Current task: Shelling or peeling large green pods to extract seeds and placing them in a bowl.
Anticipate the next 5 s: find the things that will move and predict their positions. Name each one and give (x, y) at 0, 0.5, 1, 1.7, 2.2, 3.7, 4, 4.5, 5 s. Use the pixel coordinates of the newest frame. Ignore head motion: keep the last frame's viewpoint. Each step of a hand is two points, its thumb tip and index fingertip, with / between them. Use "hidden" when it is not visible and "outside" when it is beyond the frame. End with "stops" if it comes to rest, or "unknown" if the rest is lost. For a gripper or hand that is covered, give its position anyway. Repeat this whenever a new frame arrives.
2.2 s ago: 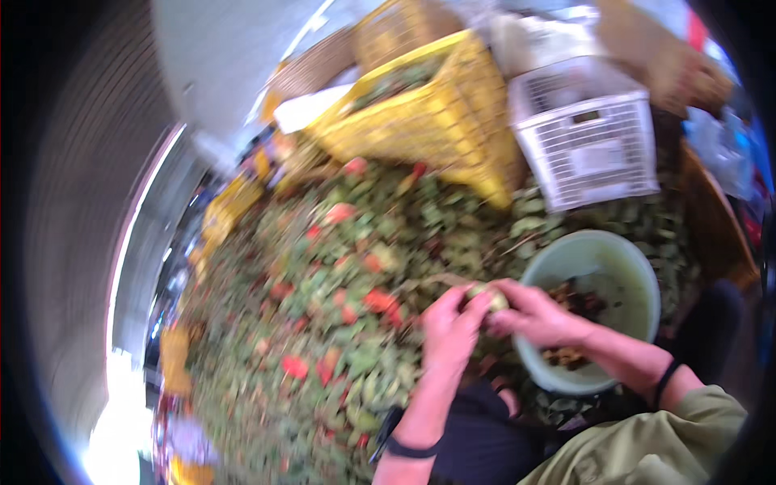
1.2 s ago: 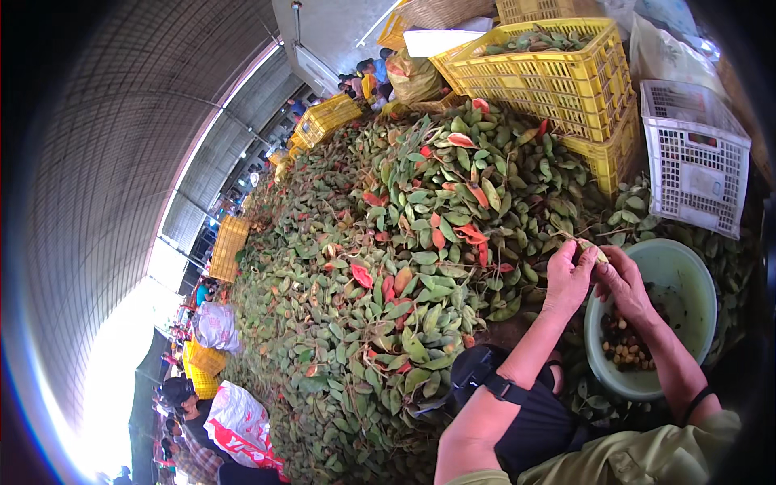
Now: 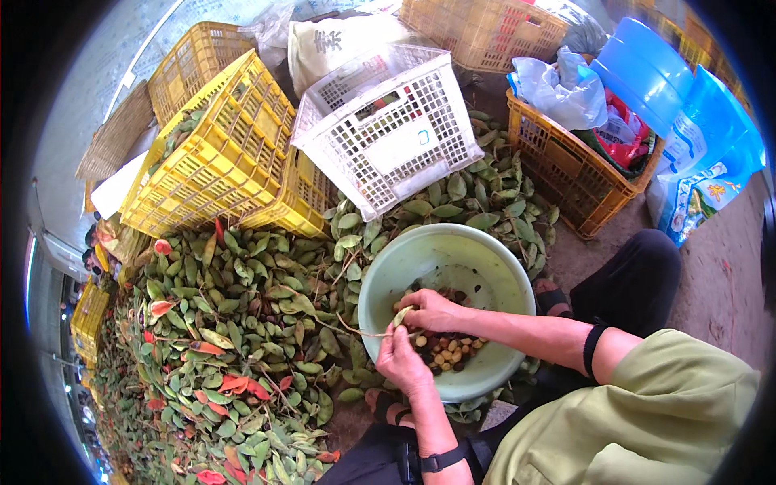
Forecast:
green pod with long stem: (401, 319) (394, 321) (348, 332) hidden hidden hidden hidden hidden hidden
left hand: (400, 328)/(395, 318) (382, 334)/(378, 327) (335, 341)/(334, 328) (332, 413)/(327, 404) (358, 387)/(351, 381) (379, 333)/(383, 328) (376, 329)/(380, 324) (386, 325)/(394, 325) (404, 327)/(401, 325)
right hand: (402, 321)/(399, 318) (418, 313)/(411, 313) (358, 345)/(354, 322) (309, 261)/(309, 264) (371, 352)/(369, 349) (377, 342)/(387, 349) (374, 332)/(388, 341) (389, 327)/(396, 336) (401, 322)/(401, 325)

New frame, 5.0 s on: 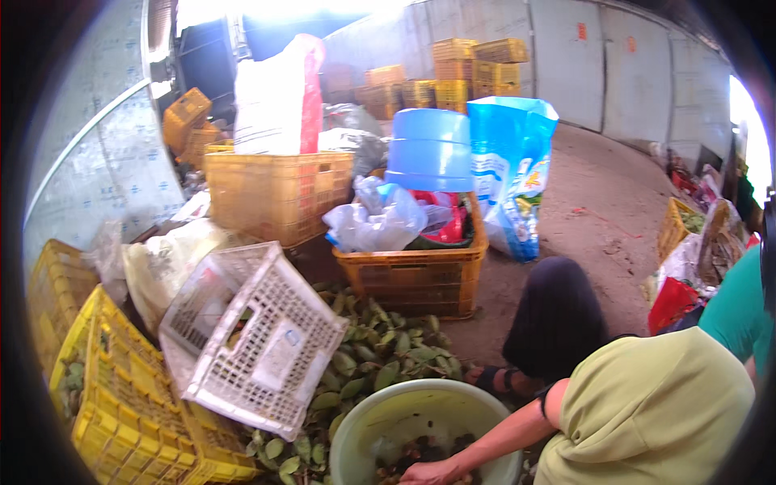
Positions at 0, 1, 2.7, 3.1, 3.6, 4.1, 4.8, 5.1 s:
green pod with short stem: hidden (421, 454) (443, 472) outside outside (443, 482) (413, 478) (424, 482)
left hand: outside outside/(412, 482) (445, 472)/(434, 464) (446, 482)/(438, 479) (464, 479)/(461, 475) (438, 474)/(427, 475) (417, 480)/(399, 484) outside
right hand: outside outside (457, 467)/(450, 468) (453, 484)/(444, 480) outside outside (406, 464)/(415, 462) (419, 476)/(427, 468)

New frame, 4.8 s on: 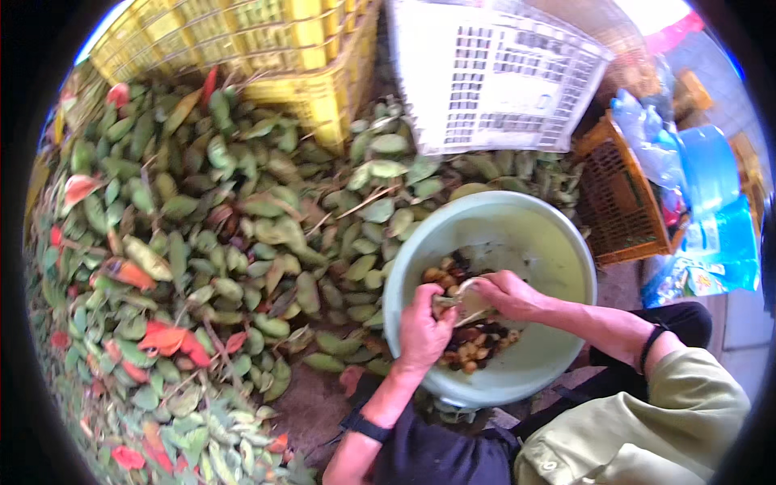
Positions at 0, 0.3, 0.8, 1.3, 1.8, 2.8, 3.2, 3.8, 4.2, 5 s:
green pod with short stem: (456, 303) (451, 317) (443, 330) (445, 329) outside hidden hidden hidden hidden hidden
brownish green pod: hidden hidden hidden hidden hidden (342, 267) (391, 292) (428, 316) (425, 326) (439, 329)
left hand: (453, 309)/(439, 294) (444, 322)/(434, 310) (443, 325)/(433, 314) (428, 330)/(432, 314) (487, 342)/(465, 332) (348, 271)/(333, 254) (417, 313)/(390, 274) (442, 332)/(433, 296) (424, 328)/(432, 312) (439, 336)/(442, 318)
right hand: (475, 286)/(471, 294) (462, 308)/(468, 310) (458, 346)/(467, 330) (466, 336)/(468, 320) outside (410, 247)/(407, 228) (394, 311)/(394, 301) (434, 311)/(424, 317) (438, 322)/(432, 321) (432, 316)/(430, 307)

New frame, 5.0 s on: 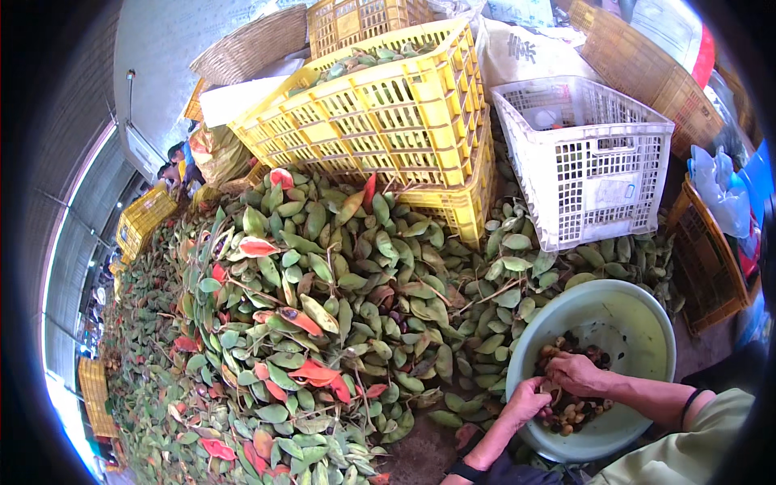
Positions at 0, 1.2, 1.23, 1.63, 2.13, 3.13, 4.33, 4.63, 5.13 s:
brownish green pod: (550, 390) (563, 280) (567, 253) (578, 96) hidden hidden hidden hidden hidden
small dark green pod: hidden hidden hidden hidden (411, 401) (478, 422) hidden hidden hidden
left hand: (550, 397)/(555, 382) (515, 379)/(487, 343) (487, 382)/(461, 355) (402, 376)/(368, 382) (424, 401)/(403, 395) (488, 424)/(482, 410) (398, 445)/(385, 437) (392, 439)/(379, 427) (395, 426)/(388, 421)
right hand: (547, 379)/(546, 371) (565, 296)/(558, 276) (572, 263)/(566, 241) (575, 129)/(575, 106) (463, 368)/(460, 360) (458, 369)/(456, 363) (451, 388)/(451, 383) (437, 390)/(438, 383) (437, 389)/(441, 381)

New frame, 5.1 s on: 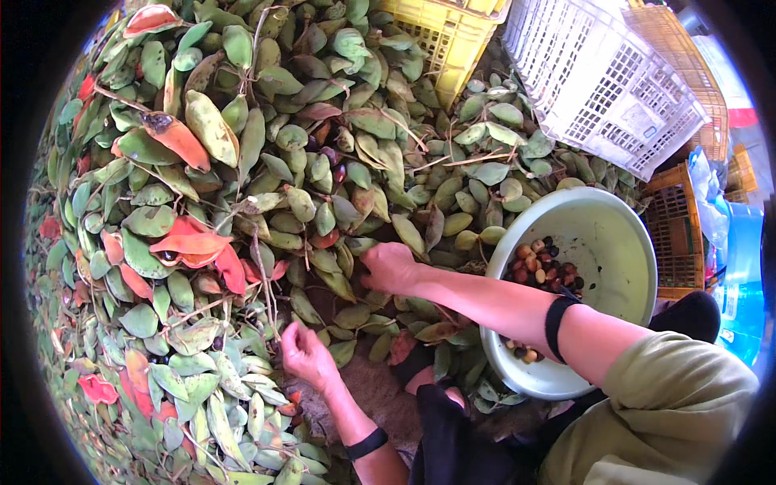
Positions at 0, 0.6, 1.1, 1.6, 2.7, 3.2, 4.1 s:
pale green pod with curved stem: hidden (340, 311) (498, 274) (522, 297) (520, 313) (563, 284) (572, 284)
left hand: (309, 327)/(299, 319) (348, 325)/(335, 307) (504, 304)/(487, 273) (532, 328)/(519, 297) (512, 322)/(520, 291) (494, 304)/(484, 269) (537, 334)/(533, 319)
right hand: (368, 278)/(373, 267) (564, 257)/(561, 252) (500, 297)/(497, 254) (527, 316)/(521, 282) (535, 294)/(527, 287) (573, 267)/(566, 254) (594, 254)/(585, 241)

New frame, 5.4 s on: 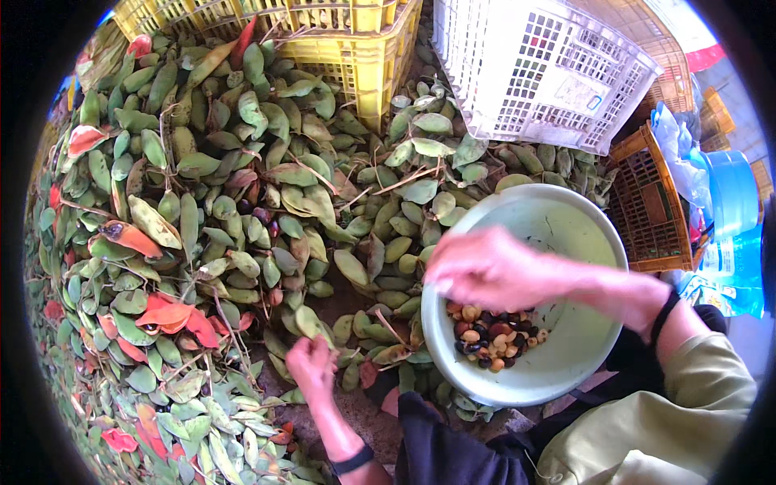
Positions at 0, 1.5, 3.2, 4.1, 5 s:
plump green pod: (313, 327) (456, 330) (473, 314) (478, 321) hidden
left hand: (319, 341)/(324, 351) (457, 343)/(450, 310) (465, 337)/(461, 307) (466, 338)/(461, 312) (306, 350)/(297, 343)
right hand: (441, 282)/(437, 276) (466, 342)/(464, 321) (489, 322)/(473, 296) (501, 297)/(503, 288) (584, 0)/outside

